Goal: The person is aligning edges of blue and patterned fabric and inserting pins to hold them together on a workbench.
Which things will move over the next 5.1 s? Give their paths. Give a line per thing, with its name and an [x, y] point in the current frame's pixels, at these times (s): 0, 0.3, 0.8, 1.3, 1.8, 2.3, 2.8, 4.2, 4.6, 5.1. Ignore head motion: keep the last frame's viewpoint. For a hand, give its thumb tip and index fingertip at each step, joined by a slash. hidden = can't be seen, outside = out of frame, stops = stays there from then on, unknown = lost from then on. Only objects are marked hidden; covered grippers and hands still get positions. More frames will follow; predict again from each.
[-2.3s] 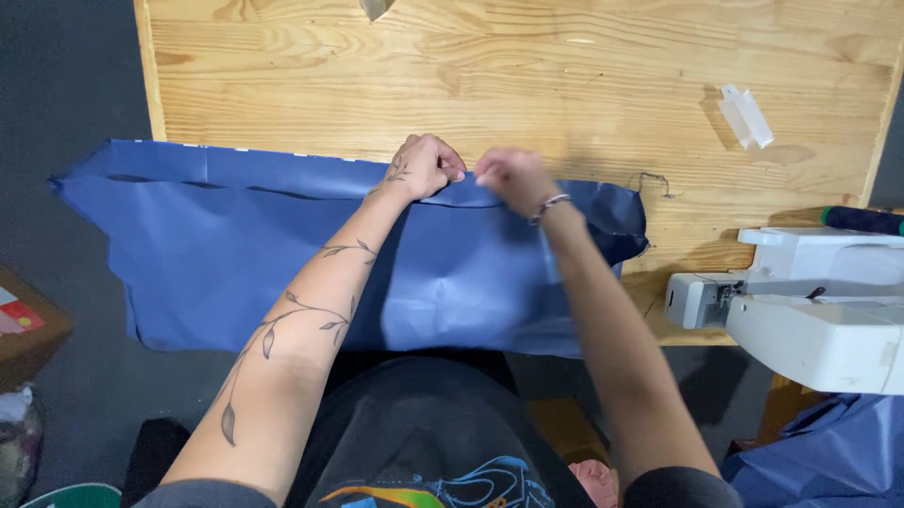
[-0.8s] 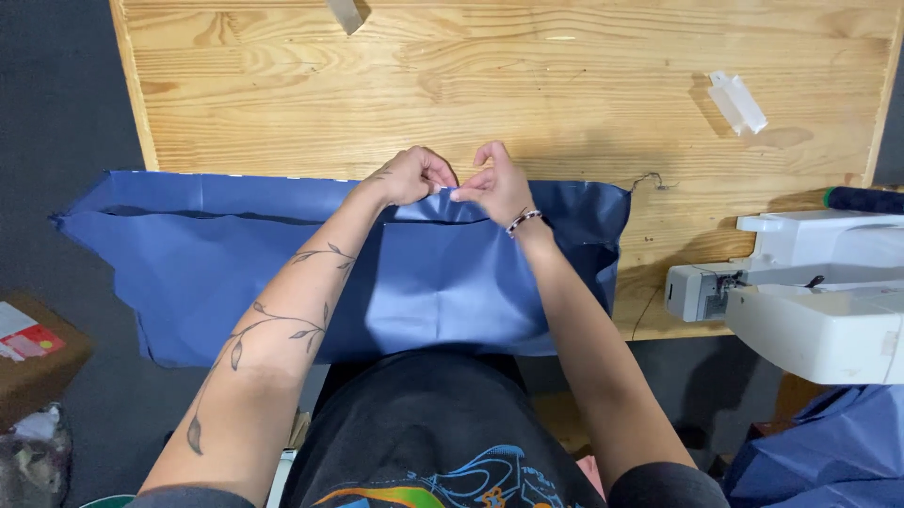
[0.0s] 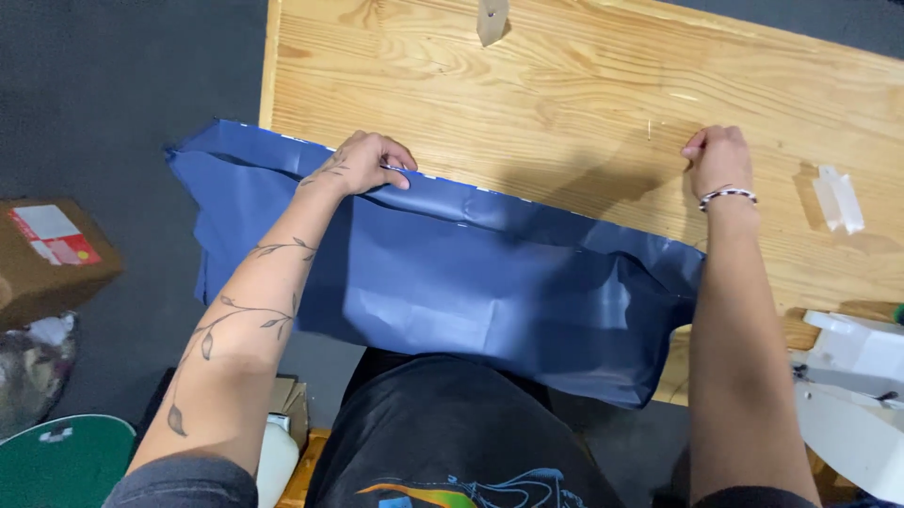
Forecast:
blue fabric with patterned lining: [431, 265] [422, 258] [418, 261] [417, 266] [417, 266] [424, 269] [417, 262] [375, 266] stops
small sewing pin: hidden [538, 226] [475, 202] [416, 179] [417, 178] [414, 178] hidden hidden hidden hidden
left hand: [408, 187]/[414, 169] [410, 176]/[411, 168] [402, 174]/[404, 164] [398, 173]/[398, 168] [398, 173]/[401, 166] [392, 176]/[408, 175] [390, 172]/[403, 169] [184, 150]/[181, 128] [182, 138]/[173, 121] [188, 129]/[191, 121]
right hand: [697, 154]/[689, 152] [537, 213]/[535, 210] [517, 216]/[518, 213] [421, 184]/[421, 179] [421, 183]/[421, 178] [415, 181]/[416, 177] [419, 177]/[449, 159] [378, 191]/[382, 189] [386, 181]/[386, 180] [388, 178]/[391, 179]

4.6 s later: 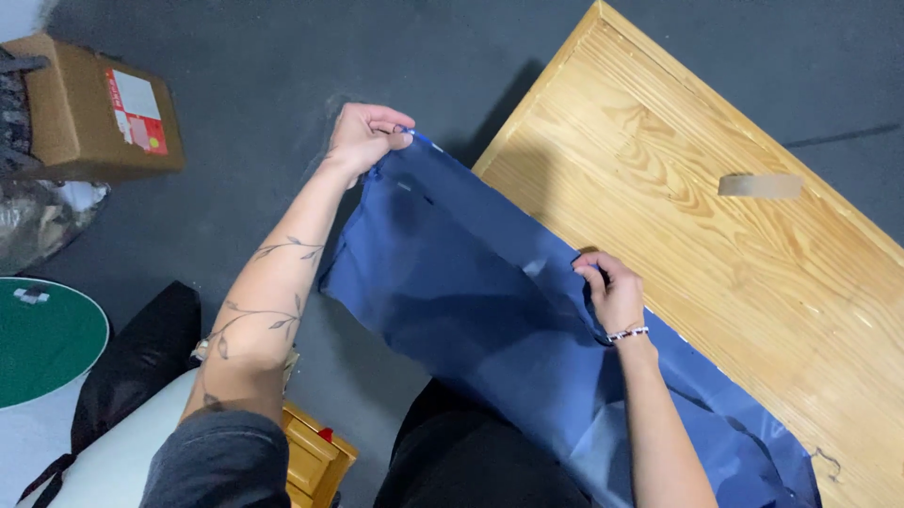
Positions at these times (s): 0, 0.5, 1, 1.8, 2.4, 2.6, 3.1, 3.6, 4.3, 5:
blue fabric with patterned lining: [534, 339] [534, 336] [531, 330] [502, 316] [498, 324] [498, 326] [485, 323] [488, 325] [503, 333] [535, 321]
left hand: [412, 140]/[412, 122] [421, 134]/[426, 128] [421, 128]/[424, 115] [421, 119]/[421, 104] [419, 126]/[423, 110] [417, 122]/[423, 107] [397, 128]/[399, 117] [408, 128]/[402, 121] [431, 134]/[421, 127] [410, 124]/[397, 105]
right hand: [573, 264]/[573, 262] [575, 261]/[576, 263] [572, 258]/[574, 259] [487, 192]/[487, 192] [475, 181]/[477, 180] [446, 171]/[446, 169] [444, 158]/[444, 159] [445, 155]/[445, 158] [453, 151]/[482, 155] [506, 204]/[501, 177]

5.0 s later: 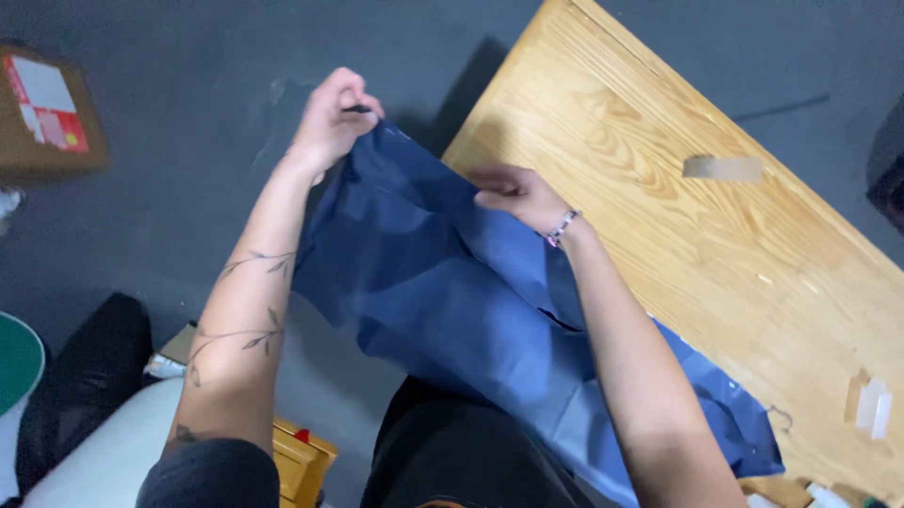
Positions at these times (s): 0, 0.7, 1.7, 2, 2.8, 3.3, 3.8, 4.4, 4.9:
blue fabric with patterned lining: [516, 317] [542, 329] [562, 344] [556, 339] [553, 343] [560, 352] stops
left hand: [373, 120]/[358, 101] [419, 135]/[426, 122] [461, 191]/[457, 173] [507, 218]/[511, 207] [539, 230]/[540, 229] [536, 233]/[541, 227] stops
right hand: [479, 200]/[472, 172] [476, 219]/[485, 186] [539, 246]/[542, 227] [544, 249]/[547, 228] [567, 257]/[579, 242] [562, 256]/[569, 242] [538, 251]/[542, 241] stops

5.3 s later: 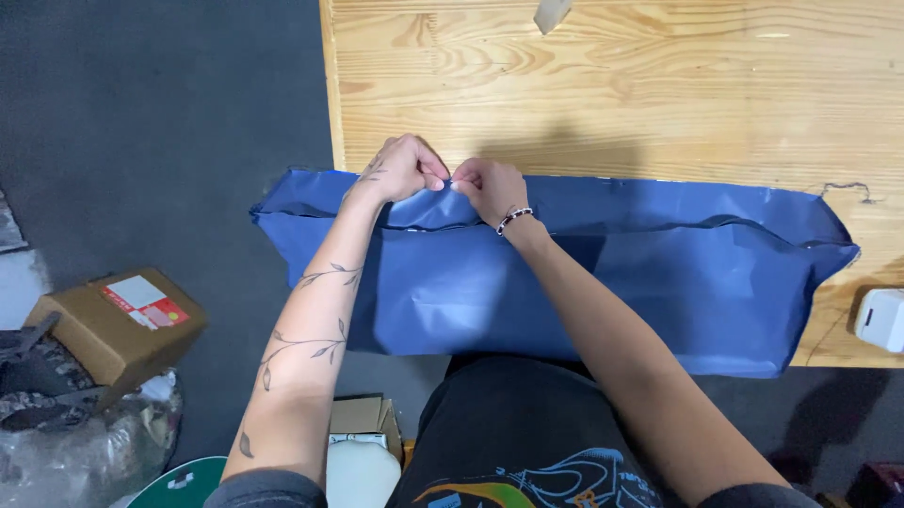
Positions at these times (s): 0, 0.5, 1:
blue fabric with patterned lining: [548, 274] [548, 272] [520, 271]
left hand: [440, 186]/[447, 176] [442, 185]/[451, 178] [408, 184]/[414, 168]
right hand: [459, 186]/[459, 181] [456, 184]/[463, 177] [555, 150]/[561, 131]

